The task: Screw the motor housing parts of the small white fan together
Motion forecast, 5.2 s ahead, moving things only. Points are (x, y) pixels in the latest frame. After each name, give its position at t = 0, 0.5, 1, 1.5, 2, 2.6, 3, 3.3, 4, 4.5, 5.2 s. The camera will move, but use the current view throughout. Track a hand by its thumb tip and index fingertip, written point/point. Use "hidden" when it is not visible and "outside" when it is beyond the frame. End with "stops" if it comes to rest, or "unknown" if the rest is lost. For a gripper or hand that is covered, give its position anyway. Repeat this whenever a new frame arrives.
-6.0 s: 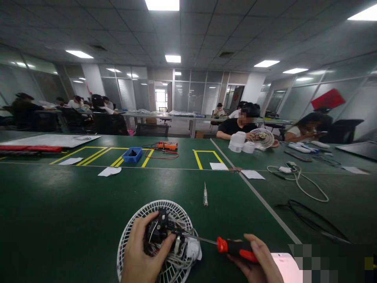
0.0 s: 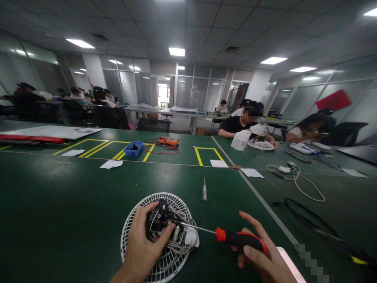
right hand: (245, 230)/(240, 213) (249, 224)/(236, 217) (245, 225)/(231, 223) (243, 225)/(228, 226) (246, 223)/(234, 216) (245, 222)/(235, 216) (241, 228)/(236, 218) (238, 226)/(236, 216) (243, 227)/(241, 216) (245, 225)/(235, 223) (244, 224)/(236, 221)

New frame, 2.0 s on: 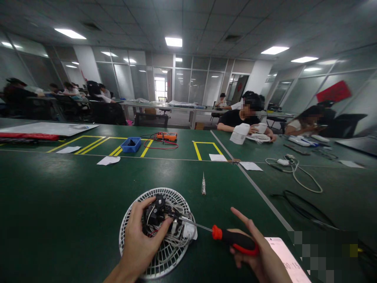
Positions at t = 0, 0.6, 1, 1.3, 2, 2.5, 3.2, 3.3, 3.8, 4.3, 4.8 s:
right hand: (244, 216)/(233, 209) (243, 215)/(233, 209) (239, 221)/(235, 211) (237, 219)/(235, 209) (241, 219)/(240, 208) (243, 217)/(233, 216) (243, 216)/(234, 213) (242, 218)/(238, 212) (243, 215)/(238, 215) (248, 227)/(242, 215) (245, 221)/(240, 212)

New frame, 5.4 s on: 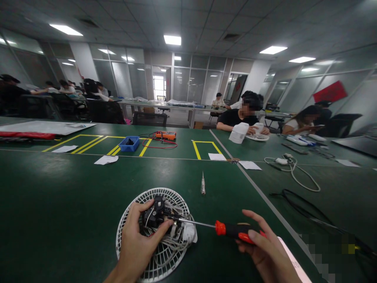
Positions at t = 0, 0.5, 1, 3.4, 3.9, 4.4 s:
small white fan head with black motor: (154, 233) (154, 232) (155, 232) (36, 229) stops
red and black screwdriver: (226, 230) (227, 230) (225, 229) (249, 243) (253, 246) (253, 246)
right hand: (246, 222)/(244, 210) (245, 238)/(245, 212) (243, 227)/(242, 215) (227, 233)/(227, 220) (225, 238)/(221, 225) (221, 240)/(216, 227)

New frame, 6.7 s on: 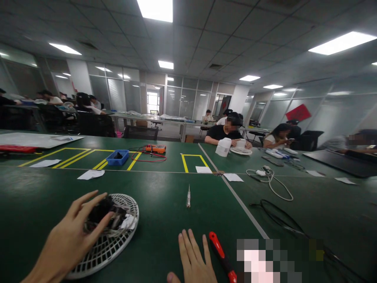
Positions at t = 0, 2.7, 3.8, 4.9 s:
red and black screwdriver: (226, 262) (226, 262) (208, 280) (200, 250)
right hand: (168, 270)/(175, 234) outside/(156, 277) (203, 245)/(205, 232) (215, 229)/(213, 235)

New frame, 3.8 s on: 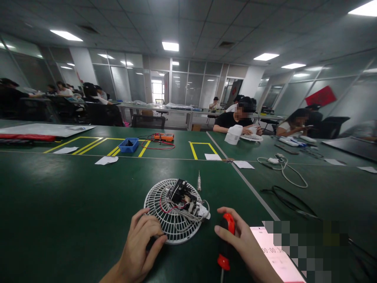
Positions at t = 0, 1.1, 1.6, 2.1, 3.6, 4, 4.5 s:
small white fan head with black motor: (174, 210) (174, 210) (174, 210) (174, 210) (170, 217) stops
red and black screwdriver: (224, 250) (216, 227) (215, 228) (212, 225) (231, 218) stops
left hand: (159, 232)/(163, 236) (163, 230)/(164, 226) (163, 230)/(159, 216) (162, 227)/(152, 208) (170, 207)/(167, 195) (168, 209)/(164, 197) (167, 212)/(163, 198)
right hand: (217, 223)/(217, 212) (228, 209)/(225, 215) (227, 210)/(226, 217) (223, 218)/(227, 210) (240, 215)/(247, 215) stops

